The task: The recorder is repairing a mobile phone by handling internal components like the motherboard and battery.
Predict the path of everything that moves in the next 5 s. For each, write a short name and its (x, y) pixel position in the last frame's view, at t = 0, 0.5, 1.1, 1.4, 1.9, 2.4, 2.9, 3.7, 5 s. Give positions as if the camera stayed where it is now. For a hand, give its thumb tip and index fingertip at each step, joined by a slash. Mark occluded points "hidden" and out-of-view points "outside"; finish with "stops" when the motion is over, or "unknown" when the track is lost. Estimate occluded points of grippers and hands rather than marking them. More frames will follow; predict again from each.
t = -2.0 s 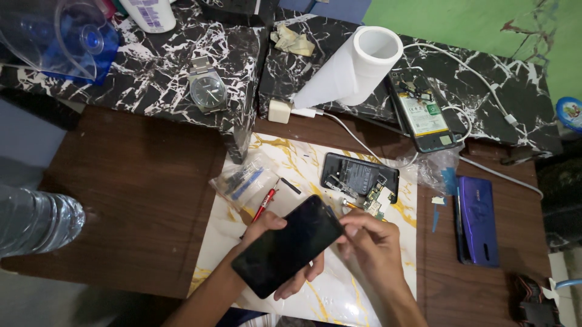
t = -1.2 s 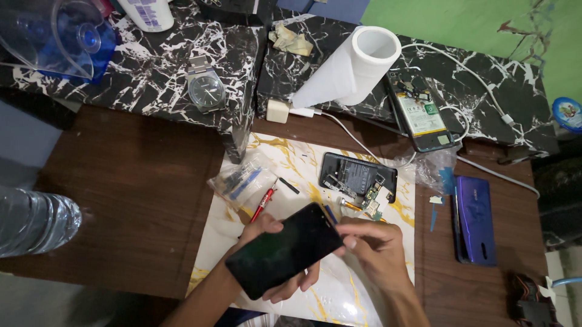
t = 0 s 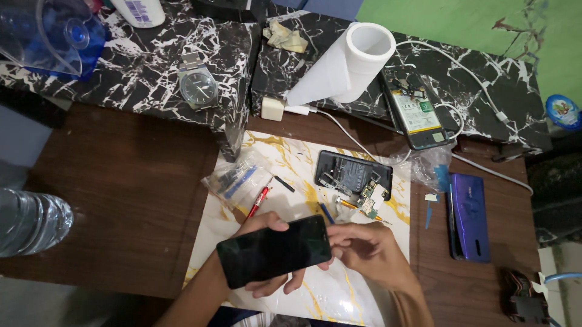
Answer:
opened smartphone with black screen and exposed frame: (274, 251) (274, 253) (275, 253) (277, 254) (279, 255) (279, 243) (304, 234) (322, 229) (302, 240)
left hand: (279, 224)/(320, 267) (284, 225)/(321, 271) (286, 226)/(322, 268) (287, 227)/(323, 270) (287, 230)/(325, 269) (281, 227)/(316, 231) (304, 229)/(309, 204) (295, 231)/(312, 218) (281, 215)/(293, 198)
right hand: (335, 253)/(324, 233) (335, 251)/(326, 237) (335, 247)/(328, 238) (336, 241)/(330, 241) (336, 232)/(333, 236) (340, 223)/(336, 221) (319, 242)/(311, 229) (334, 230)/(330, 220) (329, 223)/(331, 216)

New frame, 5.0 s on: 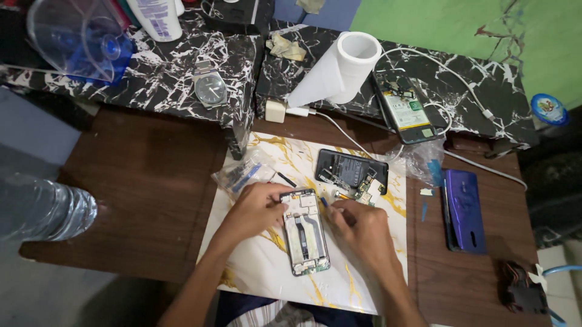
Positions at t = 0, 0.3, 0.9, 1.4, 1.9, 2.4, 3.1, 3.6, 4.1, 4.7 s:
blue plastic pry tool: (326, 203) (332, 217) (349, 225) (337, 209) (330, 208) (328, 212) (318, 208) (315, 210) (321, 209) (326, 210)
left hand: (285, 208)/(297, 193) (290, 195)/(297, 188) (299, 194)/(306, 184) (306, 198)/(311, 184) (305, 206)/(302, 187) (304, 212)/(307, 186) stops
right hand: (330, 213)/(331, 208) (330, 217)/(336, 215) (339, 217)/(343, 216) (331, 207)/(326, 201) (327, 215)/(326, 219) (324, 224)/(332, 221) (325, 225)/(326, 221) (325, 225)/(327, 222) (322, 227)/(327, 223) (320, 223)/(332, 222)

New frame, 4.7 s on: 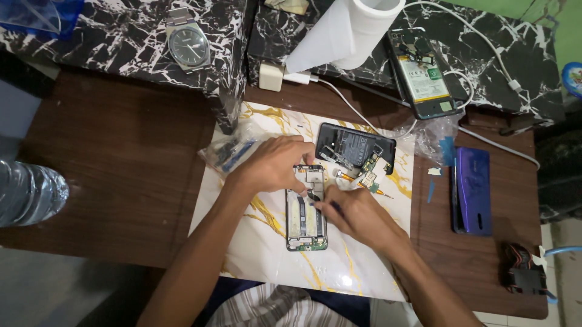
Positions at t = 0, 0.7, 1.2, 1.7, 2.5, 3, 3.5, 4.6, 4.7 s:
blue plastic pry tool: (331, 206) (329, 205) (333, 206) (331, 209) (331, 216) (330, 219) (335, 217) (335, 210) (334, 212)
right hand: (318, 207)/(331, 207) (317, 205)/(327, 205) (317, 208)/(330, 210) (316, 210)/(327, 212) (314, 220)/(325, 220) (314, 222)/(326, 222) (319, 221)/(327, 220) stops

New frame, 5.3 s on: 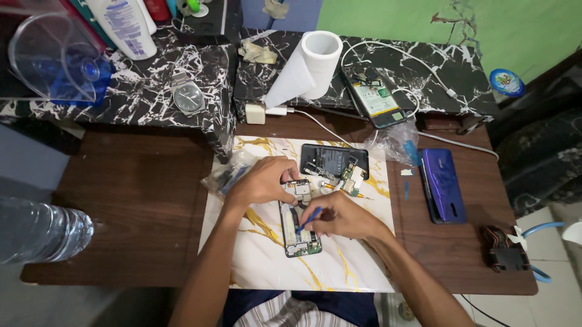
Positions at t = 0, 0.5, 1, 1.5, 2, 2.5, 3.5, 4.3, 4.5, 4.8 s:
blue plastic pry tool: (309, 220) (312, 204) (308, 206) (307, 205) (307, 201) (307, 205) (307, 201) (307, 204) (309, 200) (311, 198)
right hand: (310, 228)/(304, 226) (307, 207)/(310, 209) (303, 209)/(306, 212) (300, 209)/(302, 210) (299, 206)/(301, 205) (299, 210)/(295, 206) (300, 206)/(298, 204) (299, 209)/(300, 209) (300, 206)/(299, 204) (302, 204)/(302, 204)

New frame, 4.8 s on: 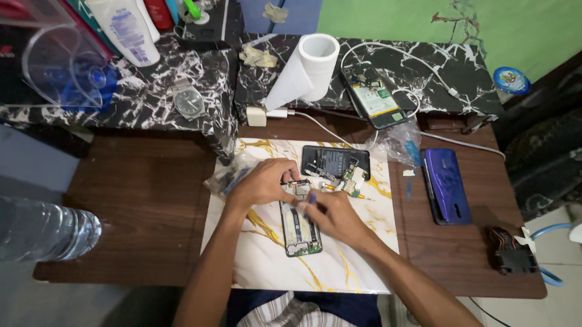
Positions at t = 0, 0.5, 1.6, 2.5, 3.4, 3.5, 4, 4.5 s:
blue plastic pry tool: (311, 200) (310, 204) (307, 211) (298, 221) (304, 225) (307, 227) stops
right hand: (302, 206)/(303, 205) (302, 208)/(301, 207) (298, 213)/(307, 221) (290, 223)/(301, 229) (300, 230)/(297, 228) (303, 234)/(296, 230) (306, 238)/(295, 234) (307, 237)/(296, 232)

